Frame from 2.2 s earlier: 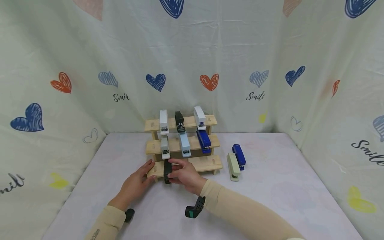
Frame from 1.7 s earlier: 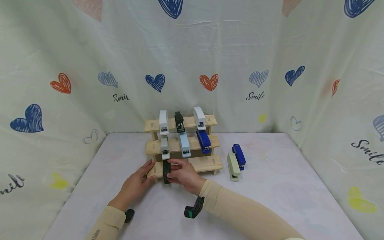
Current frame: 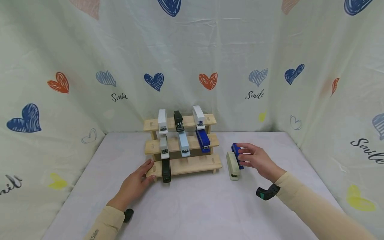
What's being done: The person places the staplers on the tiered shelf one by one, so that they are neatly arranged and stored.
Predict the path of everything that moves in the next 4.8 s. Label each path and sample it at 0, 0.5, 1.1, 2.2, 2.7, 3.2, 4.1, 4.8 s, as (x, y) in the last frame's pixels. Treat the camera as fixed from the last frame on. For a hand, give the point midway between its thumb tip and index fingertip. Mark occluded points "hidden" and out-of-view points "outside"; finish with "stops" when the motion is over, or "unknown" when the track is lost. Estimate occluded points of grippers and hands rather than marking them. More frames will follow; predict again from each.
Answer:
right hand: (237, 152) (250, 153) (243, 154) (240, 154) (239, 154) (240, 154) stops

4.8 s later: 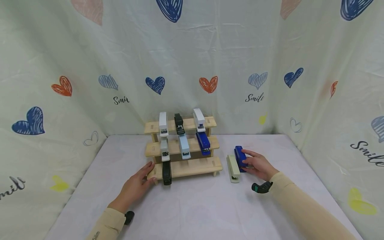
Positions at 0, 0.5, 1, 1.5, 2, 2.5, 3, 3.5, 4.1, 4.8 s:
dark blue stapler: (241, 159) (245, 157) (243, 155) (233, 161) (212, 173) (196, 173) (190, 173) stops
right hand: (243, 157) (247, 155) (246, 153) (236, 159) (213, 171) (195, 171) (188, 170) (187, 170) (186, 169) (192, 168)

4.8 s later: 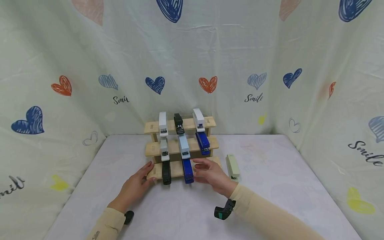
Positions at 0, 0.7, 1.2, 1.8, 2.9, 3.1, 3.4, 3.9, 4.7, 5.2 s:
pale green stapler: (233, 167) (233, 167) (235, 169) (234, 169) (237, 165) (232, 166) (225, 167) (215, 169) (208, 168) (206, 167)
right hand: (192, 168) (240, 161) (233, 167) (233, 167) (236, 163) (232, 163) (226, 165) (215, 167) (207, 164) (207, 163)

